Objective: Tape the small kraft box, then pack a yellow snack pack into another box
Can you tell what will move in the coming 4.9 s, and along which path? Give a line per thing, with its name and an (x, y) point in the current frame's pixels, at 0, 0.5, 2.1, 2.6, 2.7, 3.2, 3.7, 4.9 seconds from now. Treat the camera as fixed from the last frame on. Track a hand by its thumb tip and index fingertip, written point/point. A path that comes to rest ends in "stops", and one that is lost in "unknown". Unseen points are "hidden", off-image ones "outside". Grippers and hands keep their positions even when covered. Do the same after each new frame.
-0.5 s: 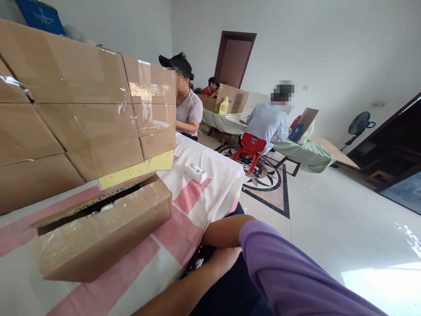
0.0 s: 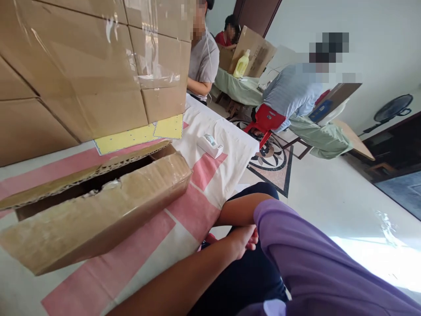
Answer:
white tape dispenser: (210, 145) (210, 145) (212, 147) (213, 145) (217, 146) (220, 148) stops
left hand: (263, 220)/(255, 231) (270, 236)/(272, 232) (210, 135)/(211, 131) (224, 143)/(209, 125) (228, 149)/(214, 126) (230, 152)/(218, 128) (228, 153)/(219, 128) (233, 157)/(222, 131)

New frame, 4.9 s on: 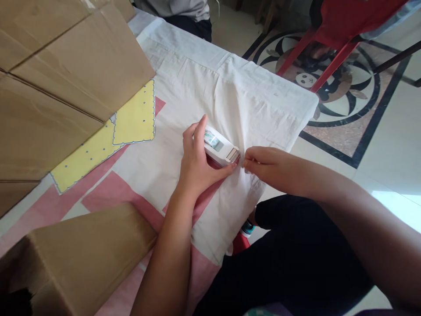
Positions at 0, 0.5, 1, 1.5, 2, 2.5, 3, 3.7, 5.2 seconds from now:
left hand: (240, 168)/(209, 116) (241, 167)/(209, 117) (236, 166)/(213, 119) (238, 164)/(214, 122) (234, 165)/(215, 123) stops
right hand: (245, 161)/(249, 173) (242, 161)/(263, 176) (230, 160)/(238, 167) (224, 160)/(235, 166) (226, 159)/(235, 168) (225, 160)/(243, 171) (245, 148)/(247, 158) (258, 162)/(239, 163) (247, 181)/(250, 177)

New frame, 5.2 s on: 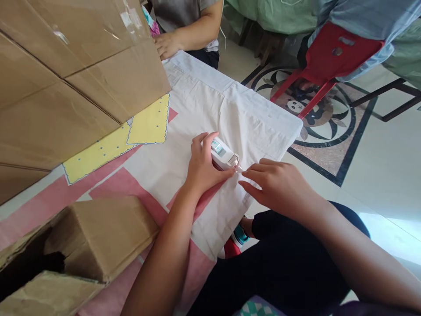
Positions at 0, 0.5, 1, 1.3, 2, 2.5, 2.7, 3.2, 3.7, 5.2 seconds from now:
right hand: (243, 182)/(246, 180) (235, 165)/(232, 171) (234, 160)/(241, 171) (235, 165)/(246, 171) (237, 169)/(244, 174) (238, 170)/(242, 171) (240, 169)/(244, 171) (236, 174)/(248, 175) (245, 188)/(246, 184) (191, 225)/(189, 206)

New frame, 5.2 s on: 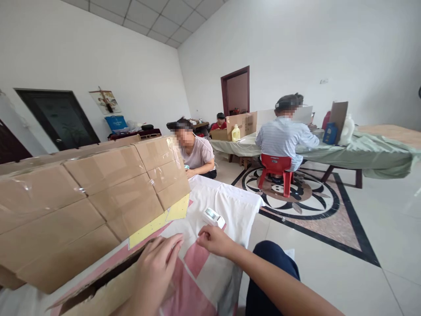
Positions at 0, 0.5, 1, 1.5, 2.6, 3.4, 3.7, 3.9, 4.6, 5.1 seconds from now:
small kraft box: (109, 288) (119, 269) (142, 237) (127, 257) (126, 247) (131, 243) (134, 241) (136, 242) (138, 245) (137, 246)
piece of clear tape: hidden hidden hidden (110, 248) (145, 237) (148, 235) (151, 233) (152, 236) (152, 237) (151, 234)
right hand: (197, 243)/(196, 237) (146, 298)/(137, 245) (167, 242)/(162, 229) (169, 232)/(163, 222) (166, 233)/(157, 241) stops

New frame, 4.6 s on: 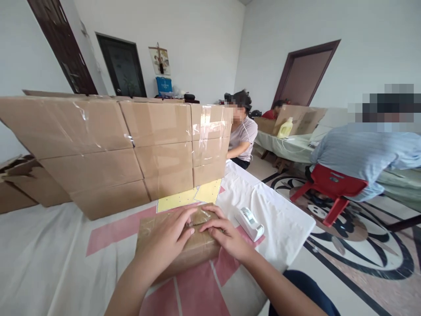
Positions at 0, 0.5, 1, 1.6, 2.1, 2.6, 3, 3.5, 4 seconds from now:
small kraft box: (184, 241) (182, 241) (181, 246) (184, 250) (195, 281) (293, 198) hidden hidden hidden
left hand: (190, 224)/(200, 209) (190, 222)/(199, 208) (191, 218)/(197, 215) (193, 222)/(201, 211) (194, 226)/(188, 206) outside/(107, 298) outside (20, 243)/(12, 235) (30, 239)/(35, 234)
right hand: (207, 226)/(199, 232) (207, 230)/(199, 234) (205, 238)/(200, 234) (213, 275)/(211, 212) (222, 295)/(226, 227) (302, 216)/(319, 201) unknown

